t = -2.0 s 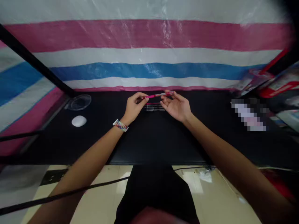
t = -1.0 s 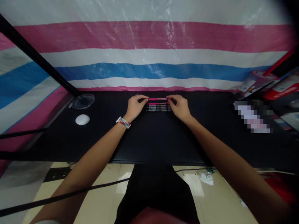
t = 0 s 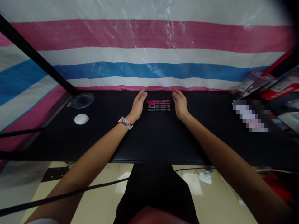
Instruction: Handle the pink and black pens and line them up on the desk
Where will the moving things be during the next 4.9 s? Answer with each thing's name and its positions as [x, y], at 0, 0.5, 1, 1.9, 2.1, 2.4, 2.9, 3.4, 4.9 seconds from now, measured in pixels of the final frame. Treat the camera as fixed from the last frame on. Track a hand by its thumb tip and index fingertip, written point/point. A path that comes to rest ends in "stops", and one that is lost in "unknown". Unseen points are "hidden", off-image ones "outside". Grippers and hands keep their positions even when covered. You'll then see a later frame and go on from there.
left hand: [146, 93]/[147, 88] [149, 96]/[150, 91] [146, 98]/[149, 96] [144, 100]/[142, 94] stops
right hand: [172, 92]/[170, 88] [169, 97]/[165, 92] [173, 99]/[169, 96] stops

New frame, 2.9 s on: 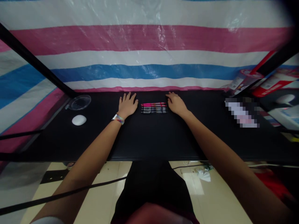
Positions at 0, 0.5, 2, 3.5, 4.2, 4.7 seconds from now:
left hand: [138, 100]/[135, 94] [138, 100]/[135, 94] [139, 100]/[136, 94] [141, 100]/[146, 98] [149, 107]/[152, 108] [151, 105]/[151, 107]

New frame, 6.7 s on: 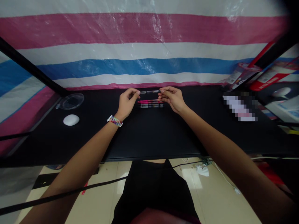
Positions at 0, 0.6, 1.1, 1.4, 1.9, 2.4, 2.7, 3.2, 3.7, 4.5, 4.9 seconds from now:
left hand: [140, 91]/[140, 95] [140, 93]/[134, 86] [132, 91]/[123, 88] [131, 93]/[120, 90] [130, 93]/[119, 93] [131, 93]/[122, 91] [137, 94]/[134, 88] [139, 90]/[137, 95] [135, 92]/[135, 90] [134, 91]/[134, 89] [138, 93]/[139, 93]
right hand: [160, 90]/[160, 90] [161, 89]/[161, 90] [162, 88]/[163, 89] [161, 88]/[162, 89] [161, 89]/[162, 89] [159, 89]/[161, 90] [160, 89]/[160, 90] [160, 89]/[161, 90] [164, 89]/[165, 89] [166, 88]/[167, 89] [162, 91]/[162, 90]

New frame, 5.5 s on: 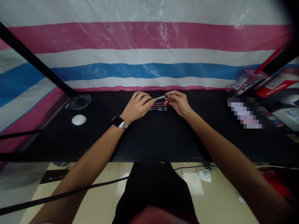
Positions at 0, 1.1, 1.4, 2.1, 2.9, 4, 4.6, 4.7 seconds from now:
black pen: [156, 98] [154, 99] [153, 99] [154, 97] [157, 91] stops
left hand: [150, 105]/[158, 100] [148, 102]/[153, 98] [150, 102]/[152, 96] [148, 100]/[150, 100] [147, 96]/[147, 94] stops
right hand: [167, 96]/[167, 95] [165, 97]/[166, 97] [165, 97]/[166, 96] [166, 97]/[164, 95] [171, 93]/[165, 90] stops

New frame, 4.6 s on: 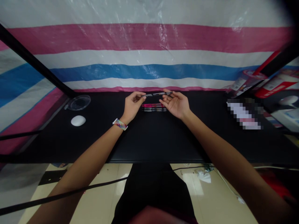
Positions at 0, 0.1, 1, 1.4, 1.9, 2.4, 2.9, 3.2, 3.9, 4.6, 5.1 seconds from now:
black pen: [156, 94] [156, 94] [153, 103] stops
black pen: [154, 110] [154, 110] [154, 110] [154, 110] [154, 110] [152, 111] [152, 114] [152, 112] [154, 98] stops
left hand: [146, 97]/[146, 95] [146, 97]/[146, 95] [143, 102]/[147, 102] [142, 96]/[145, 94] [143, 95]/[147, 94] [138, 94]/[142, 94] [138, 95]/[142, 96] [144, 96]/[146, 100] [147, 98]/[147, 99] [146, 96]/[146, 99] [144, 95]/[143, 102]
right hand: [172, 91]/[164, 92] [170, 92]/[165, 92] [167, 103]/[161, 103] [167, 97]/[164, 93] [164, 98]/[160, 95] [153, 112]/[152, 115] [152, 115]/[149, 113] [154, 112]/[148, 112] [163, 97]/[162, 96] stops

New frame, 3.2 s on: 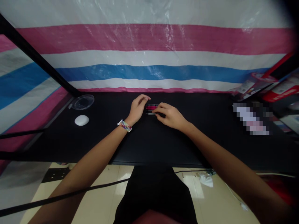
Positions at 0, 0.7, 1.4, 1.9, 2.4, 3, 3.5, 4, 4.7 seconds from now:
black pen: [156, 114] [159, 99] [158, 99] [158, 99] [158, 98] [157, 97] [160, 96] [162, 95] [158, 97]
left hand: [148, 97]/[150, 101] [151, 99]/[151, 100] [151, 97]/[150, 100] [149, 96]/[147, 103] [148, 96]/[146, 103] [145, 94]/[144, 102] [144, 97]/[144, 95] [144, 96]/[144, 95] [146, 96]/[146, 101]
right hand: [157, 114]/[152, 114] [167, 98]/[167, 98] [166, 99]/[166, 97] [168, 98]/[168, 97] [168, 98]/[168, 96] [170, 97]/[169, 95] [173, 97]/[174, 95] [175, 96]/[175, 94] [169, 98]/[168, 96]

